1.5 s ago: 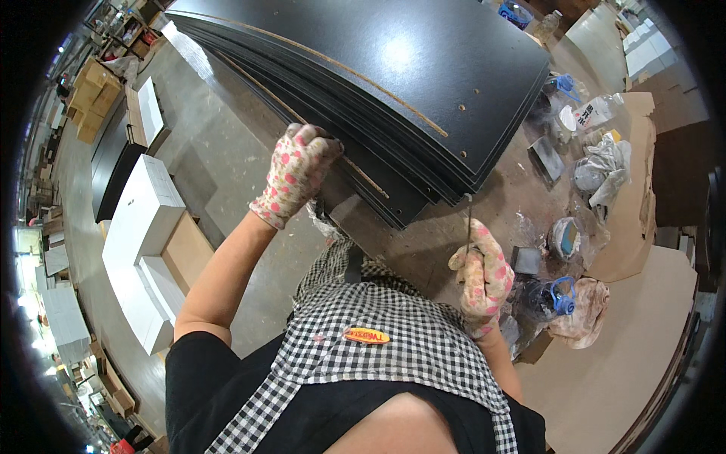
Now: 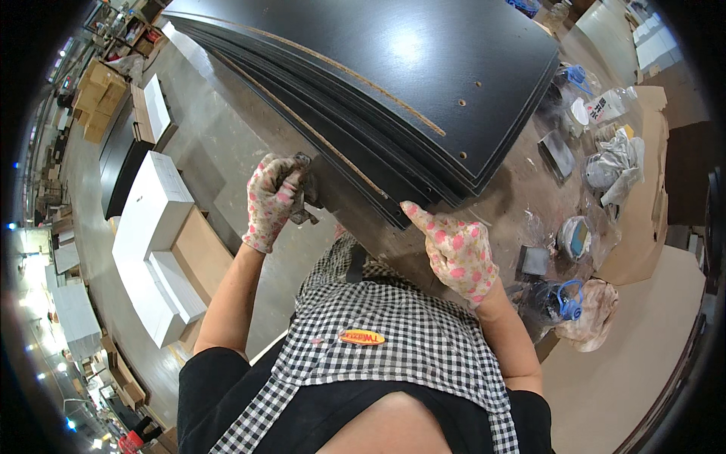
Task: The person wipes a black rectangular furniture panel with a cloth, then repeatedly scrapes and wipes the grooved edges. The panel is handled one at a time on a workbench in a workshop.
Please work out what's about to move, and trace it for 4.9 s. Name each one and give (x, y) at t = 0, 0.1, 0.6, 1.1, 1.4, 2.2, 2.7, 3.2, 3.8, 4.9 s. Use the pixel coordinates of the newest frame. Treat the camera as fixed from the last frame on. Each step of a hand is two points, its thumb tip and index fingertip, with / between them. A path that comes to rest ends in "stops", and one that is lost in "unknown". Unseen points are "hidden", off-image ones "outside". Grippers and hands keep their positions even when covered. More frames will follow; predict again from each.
grey wiping cloth: (303, 191) (306, 197) (320, 212) (327, 215) (332, 213) (339, 191) (327, 168) (337, 185) (323, 180) (329, 185)
thin metal scraper blade: (396, 202) (395, 201) (400, 206) (403, 206) (397, 202) (434, 210) hidden hidden hidden hidden
stack of black furniture panels: (397, 70) (397, 70) (397, 70) (397, 70) (397, 70) (397, 70) (397, 70) (402, 45) (386, 87) (414, 58)
left hand: (296, 175)/(297, 168) (303, 183)/(306, 174) (318, 197)/(321, 185) (329, 203)/(332, 194) (335, 206)/(338, 195) (343, 203)/(343, 193) (330, 188)/(336, 180) (355, 213)/(358, 199) (376, 222)/(369, 203) (421, 199)/(410, 185)
right hand: (429, 241)/(408, 202) (429, 241)/(406, 200) (434, 239)/(407, 202) (440, 241)/(412, 204) (429, 237)/(406, 199) (449, 246)/(442, 208) (536, 220)/(529, 201) (542, 85)/(540, 70) (534, 120)/(531, 105) (538, 116)/(529, 101)

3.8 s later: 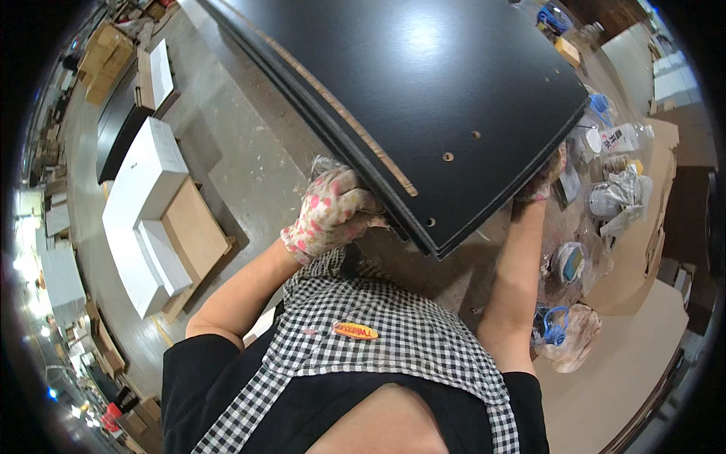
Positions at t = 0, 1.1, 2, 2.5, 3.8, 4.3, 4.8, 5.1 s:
grey wiping cloth: (329, 173) (334, 178) (349, 244) (341, 213) (332, 247) hidden hidden hidden
thin metal scraper blade: hidden hidden (434, 258) (396, 270) (392, 204) (398, 204) (411, 194) (395, 199)
stack of black furniture panels: (408, 85) (439, 59) (427, 62) stops
left hand: (378, 222)/(375, 203) (427, 206)/(418, 189) (378, 228)/(372, 197) (401, 244)/(396, 243) (366, 209)/(372, 189) (370, 212)/(374, 187) (365, 207)/(376, 187) (371, 211)/(375, 187)
right hand: (548, 139)/(547, 123) (553, 136)/(546, 119) (442, 267)/(428, 246) (412, 283)/(402, 256) (428, 236)/(404, 203) (437, 233)/(413, 204) (441, 229)/(426, 195) (437, 231)/(411, 202)

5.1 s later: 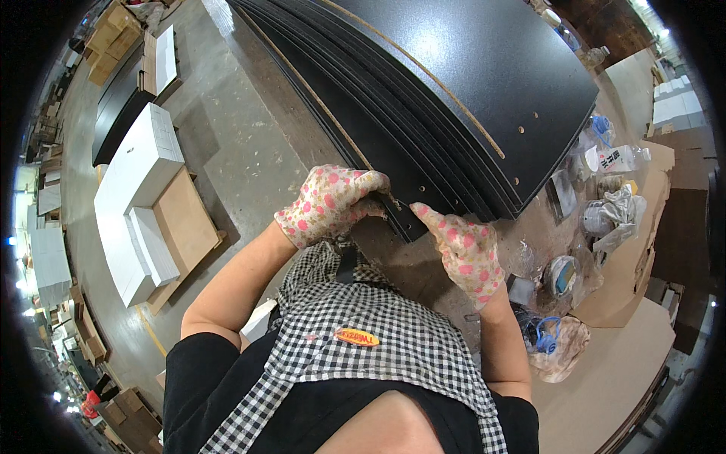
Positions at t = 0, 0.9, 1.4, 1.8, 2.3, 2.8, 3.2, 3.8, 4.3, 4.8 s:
grey wiping cloth: hidden hidden hidden hidden hidden (387, 210) (328, 169) (330, 174) (338, 178) (337, 177)
thin metal scraper blade: (403, 203) (401, 210) (377, 240) (376, 238) (417, 198) (457, 218) (397, 216) (401, 219) (398, 229) (412, 227)
left hand: (377, 214)/(383, 190) (373, 217)/(367, 193) (378, 203)/(379, 179) (379, 199)/(378, 180) (376, 196)/(376, 174) (389, 209)/(405, 191) (335, 137)/(342, 128) (343, 138)/(355, 126) (353, 150)/(363, 139) (353, 151)/(361, 140)
right hand: (441, 237)/(420, 207) (422, 250)/(412, 212) (416, 265)/(407, 221) (413, 265)/(407, 222) (430, 249)/(423, 212) (455, 261)/(459, 229) (409, 266)/(408, 223) (398, 251)/(406, 224) (380, 246)/(403, 229) (398, 251)/(411, 234)

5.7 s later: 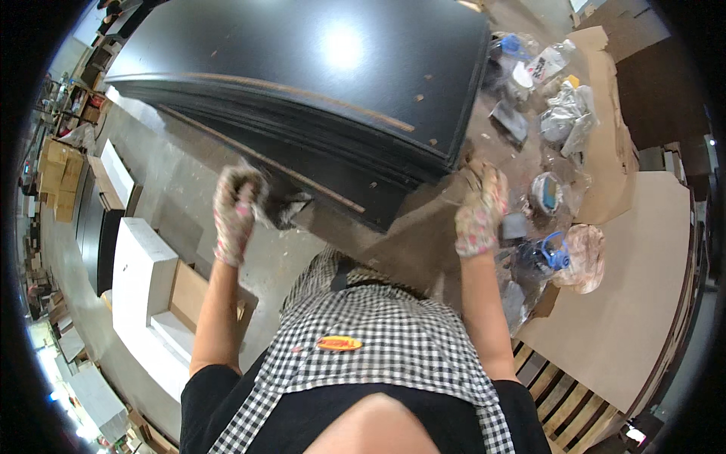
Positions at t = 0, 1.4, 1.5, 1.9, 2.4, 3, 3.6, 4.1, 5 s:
grey wiping cloth: (278, 204) (344, 257) (339, 257) (352, 249) (358, 240) (337, 275) (343, 281) (352, 280) (333, 268)
thin metal scraper blade: hidden hidden hidden hidden hidden hidden (366, 210) (373, 215) (380, 225)
stack of black furniture panels: (323, 62) (350, 106) (351, 105) (348, 94) (344, 86) (343, 95) stops
left hand: (251, 183)/(254, 177) (346, 224)/(347, 229) (349, 229)/(351, 226) (354, 216)/(362, 212) (359, 208)/(364, 197) (330, 259)/(342, 244) (340, 261)/(352, 251) (352, 259)/(359, 250) (335, 251)/(345, 242)
right hand: (490, 165)/(483, 160) (492, 101)/(483, 87) (492, 102)/(482, 89) (491, 99)/(479, 86) (489, 96)/(478, 85) (468, 236)/(467, 209) (407, 230)/(373, 205) (415, 230)/(379, 208) (397, 264)/(386, 226)

